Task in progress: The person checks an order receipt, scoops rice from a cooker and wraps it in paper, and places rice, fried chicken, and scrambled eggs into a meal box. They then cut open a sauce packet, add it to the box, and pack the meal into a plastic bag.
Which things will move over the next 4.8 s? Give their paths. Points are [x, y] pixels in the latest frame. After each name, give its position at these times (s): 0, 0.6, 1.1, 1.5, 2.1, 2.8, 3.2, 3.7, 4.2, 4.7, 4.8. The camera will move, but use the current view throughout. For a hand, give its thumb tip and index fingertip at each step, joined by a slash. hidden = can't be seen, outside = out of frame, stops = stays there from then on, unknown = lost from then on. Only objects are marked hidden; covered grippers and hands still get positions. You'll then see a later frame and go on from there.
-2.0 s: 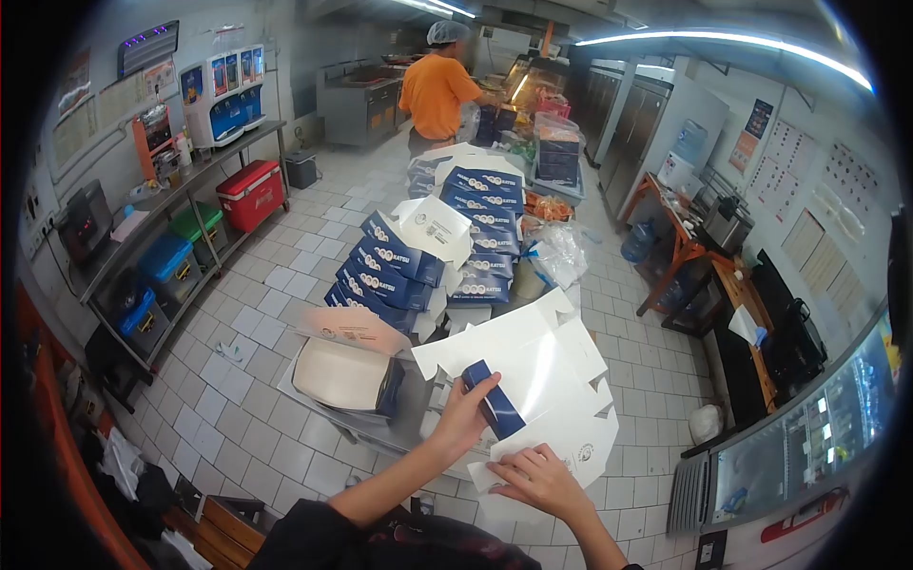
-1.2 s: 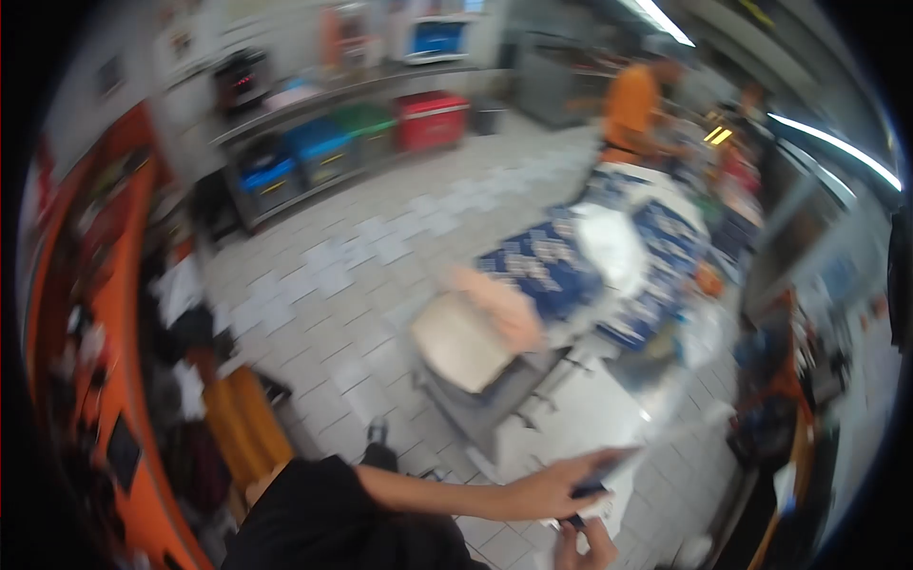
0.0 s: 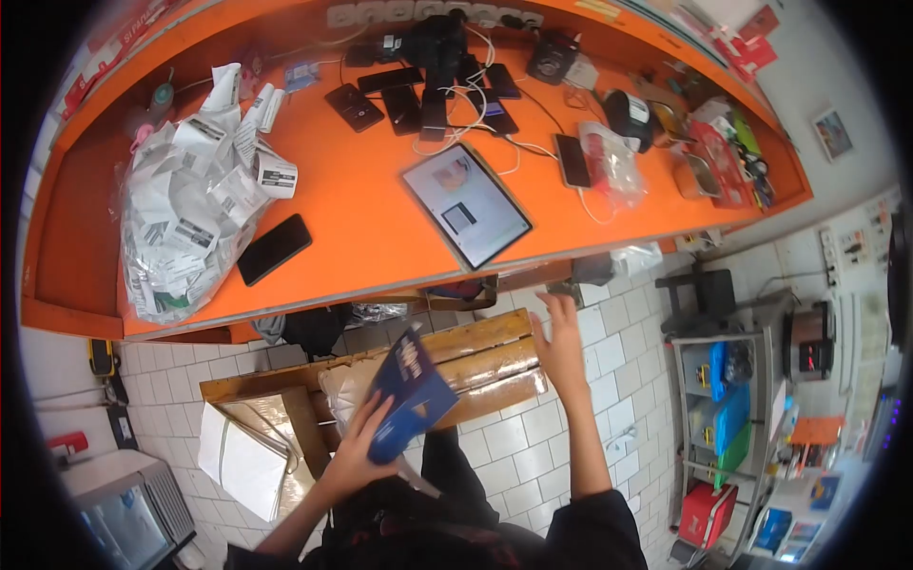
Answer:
blue and white cardboard meal box: [407, 396] [390, 377] [399, 385] [409, 388] [408, 384] [457, 375] [499, 359] [562, 383] [490, 468] [476, 494] [470, 492]
left hand: [402, 469]/[393, 402] [414, 434]/[378, 385] [427, 438]/[389, 393] [436, 444]/[399, 397] [438, 442]/[403, 396] [470, 431]/[430, 378] [509, 428]/[481, 363] [556, 445]/[544, 369] [423, 473]/[474, 437] [437, 523]/[434, 471] [435, 515]/[431, 471]
right hand: [534, 318]/[539, 302] [511, 208]/[513, 196] [515, 202]/[504, 204] [515, 202]/[504, 201] [516, 219]/[509, 218] [478, 399]/[473, 403] [508, 393]/[503, 384] [563, 410]/[555, 401] [537, 518]/[522, 504] [510, 554]/[496, 538] [515, 553]/[500, 538]

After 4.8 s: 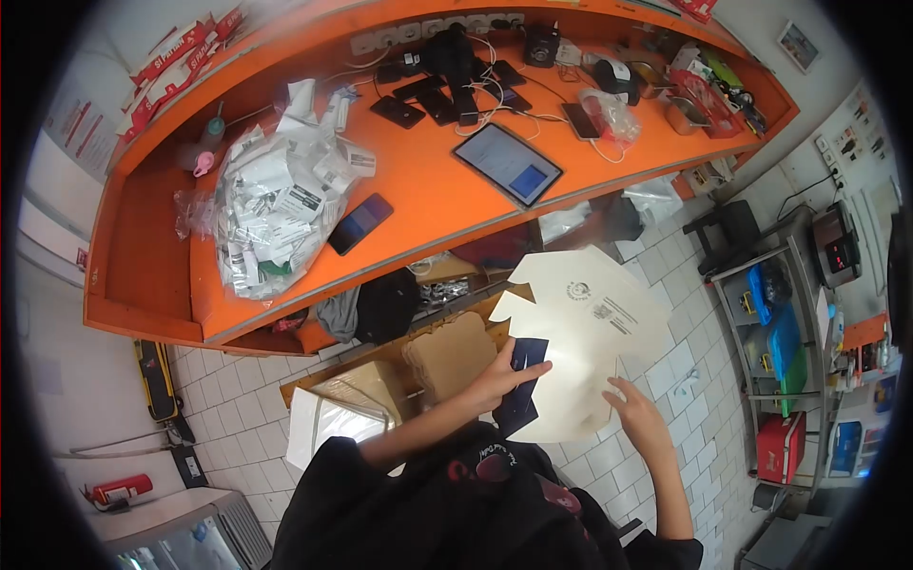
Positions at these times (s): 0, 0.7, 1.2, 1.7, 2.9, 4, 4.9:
blue and white cardboard meal box: [573, 346] [578, 318] [663, 373] [622, 371] [695, 502] outside hidden
left hand: [551, 368]/[537, 341] [561, 317]/[549, 314] [625, 394]/[624, 333] [576, 422]/[614, 365] [635, 475]/[664, 432] [693, 532]/[681, 560] [588, 375]/[575, 375]
right hand: [625, 407]/[608, 391] [562, 424]/[564, 407] [616, 408]/[621, 408] [674, 381]/[647, 377] [641, 528]/[651, 519] outside [658, 434]/[655, 443]

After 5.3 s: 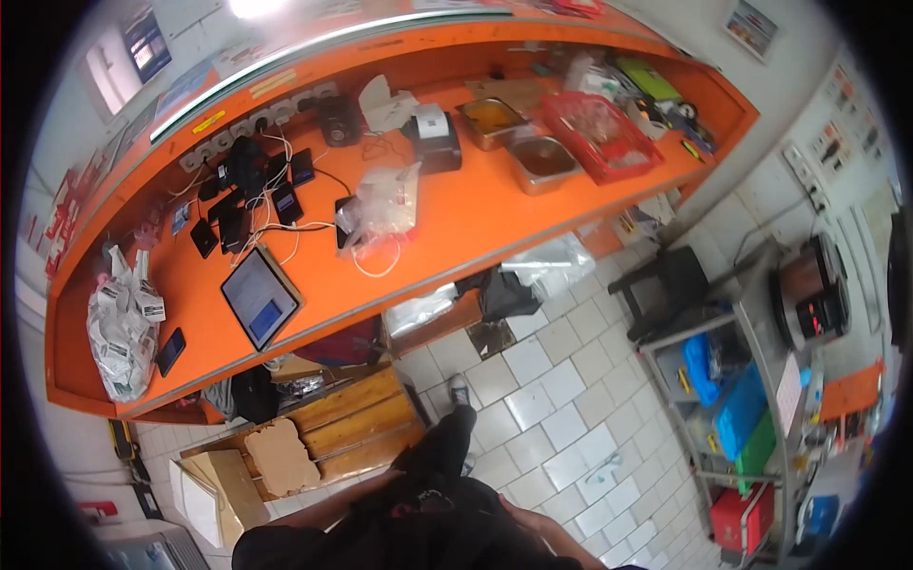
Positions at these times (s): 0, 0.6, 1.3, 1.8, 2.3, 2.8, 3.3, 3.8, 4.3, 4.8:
order receipt with QR code: hidden [426, 108] [418, 128] [399, 97] [374, 122] [361, 215] [415, 307] [547, 483] outside outside
second printed receipt: hidden [420, 92] [423, 90] [413, 72] [404, 82] [404, 55] [389, 51] hidden hidden hidden
left hand: [407, 475]/[405, 478] [437, 172]/[434, 167] [429, 156]/[432, 149] [405, 115]/[404, 119] [395, 130]/[390, 133] [329, 214]/[339, 223] [368, 322]/[383, 324] [529, 493]/[522, 501] outside outside
right hand: [500, 496]/[493, 500] [458, 131]/[455, 128] [424, 124]/[430, 114] [455, 111]/[427, 110] [410, 120]/[401, 120] [409, 27]/[409, 21] [391, 27]/[392, 21] [356, 279]/[318, 261] outside outside

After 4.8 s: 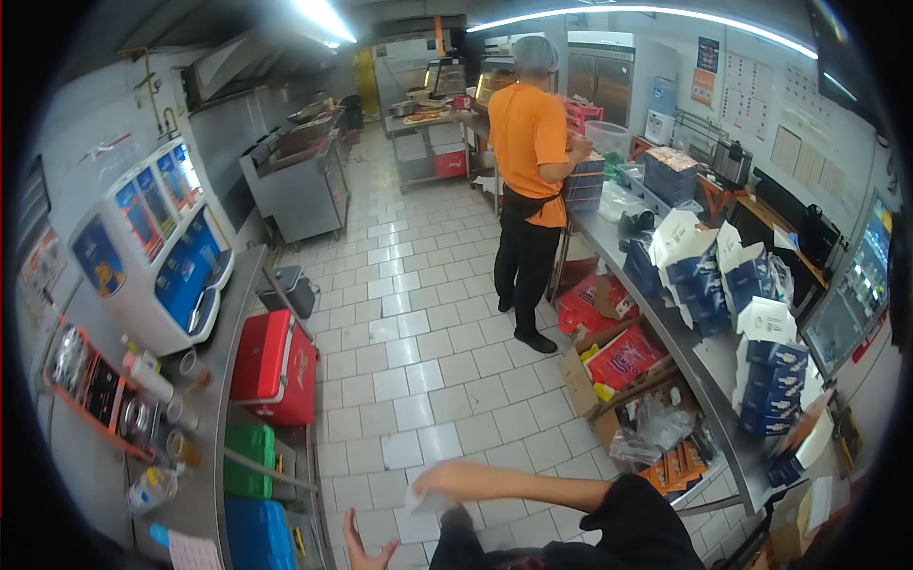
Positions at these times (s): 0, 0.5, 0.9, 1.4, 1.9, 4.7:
order receipt with QR code: [428, 496] [385, 261] [387, 198] [380, 167] [421, 140] hidden
left hand: [397, 538]/[356, 512] [389, 266]/[398, 271] [366, 174]/[374, 171] [374, 151]/[379, 151] [420, 118]/[425, 120] unknown
right hand: [440, 496]/[425, 492] [418, 244]/[418, 234] [408, 213]/[405, 222] [394, 183]/[394, 191] [420, 157]/[420, 165] unknown

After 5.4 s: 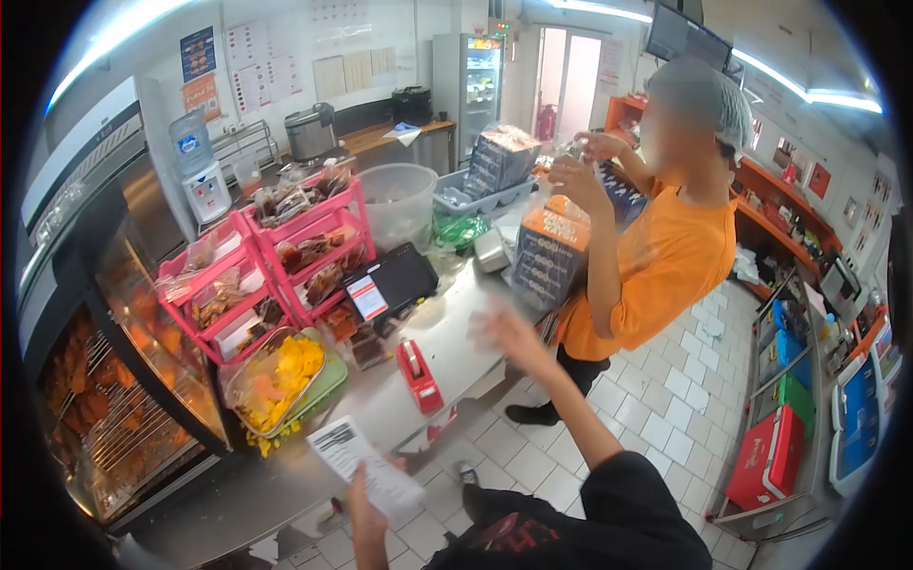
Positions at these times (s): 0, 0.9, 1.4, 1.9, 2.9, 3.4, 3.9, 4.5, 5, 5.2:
order receipt with QR code: [364, 467] [325, 379] [356, 368] [359, 393] [411, 430] [523, 472] [576, 480] [474, 518] outside hidden
left hand: [364, 466]/[374, 450] [330, 378]/[327, 377] [351, 362]/[358, 359] [356, 387]/[371, 389] [412, 434]/[429, 428] [518, 480]/[526, 479] [548, 523]/[548, 520] [502, 560]/[512, 550] outside unknown
right hand: [491, 336]/[488, 314] [555, 193]/[556, 191] [489, 333]/[490, 315] [582, 368]/[589, 353] [595, 360]/[608, 325] [552, 447]/[543, 427] [608, 456]/[603, 439] [508, 541]/[493, 529] outside unknown

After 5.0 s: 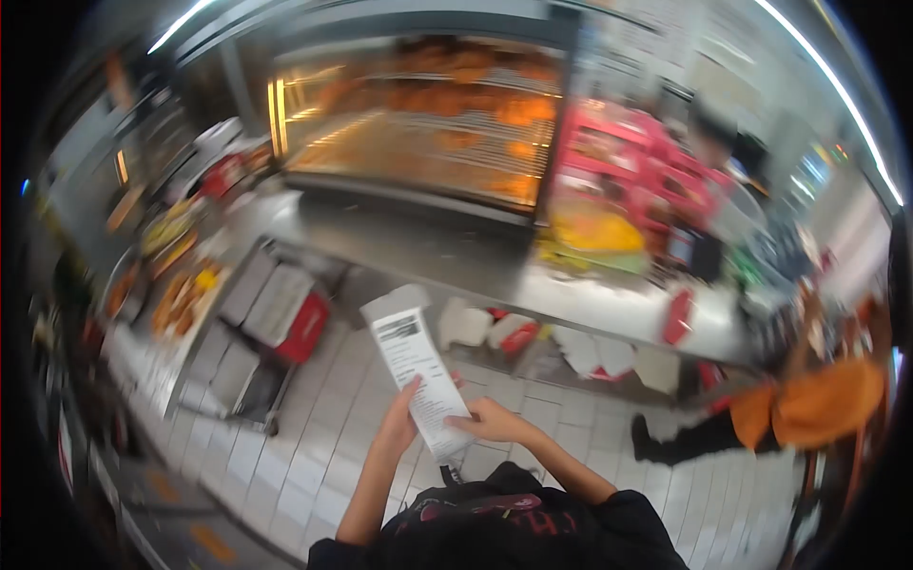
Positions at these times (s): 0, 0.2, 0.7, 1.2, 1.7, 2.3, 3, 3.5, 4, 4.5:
order receipt with QR code: [421, 378] [307, 358] [250, 318] [191, 329] [169, 300] [172, 259] [195, 228] [264, 323] [271, 350] [337, 422]
red and white meal box: [228, 171] [228, 171] [228, 171] [228, 171] [222, 175] [230, 182] [391, 211] [386, 219] stops
left hand: [419, 377]/[441, 368] [288, 341]/[313, 328] [234, 304]/[249, 302] [169, 335]/[179, 324] [153, 302]/[160, 301] [160, 256]/[172, 253] [183, 210]/[202, 203] [264, 313]/[275, 315] [271, 331]/[280, 333] [356, 392]/[367, 401]
right hand: [450, 422]/[450, 418] [362, 427]/[362, 437] [293, 339]/[301, 343] [214, 312]/[214, 318] [208, 175]/[211, 166] [233, 160]/[231, 155] [392, 178]/[393, 167] [289, 304]/[293, 300] [273, 371]/[282, 378] [318, 457]/[324, 458]

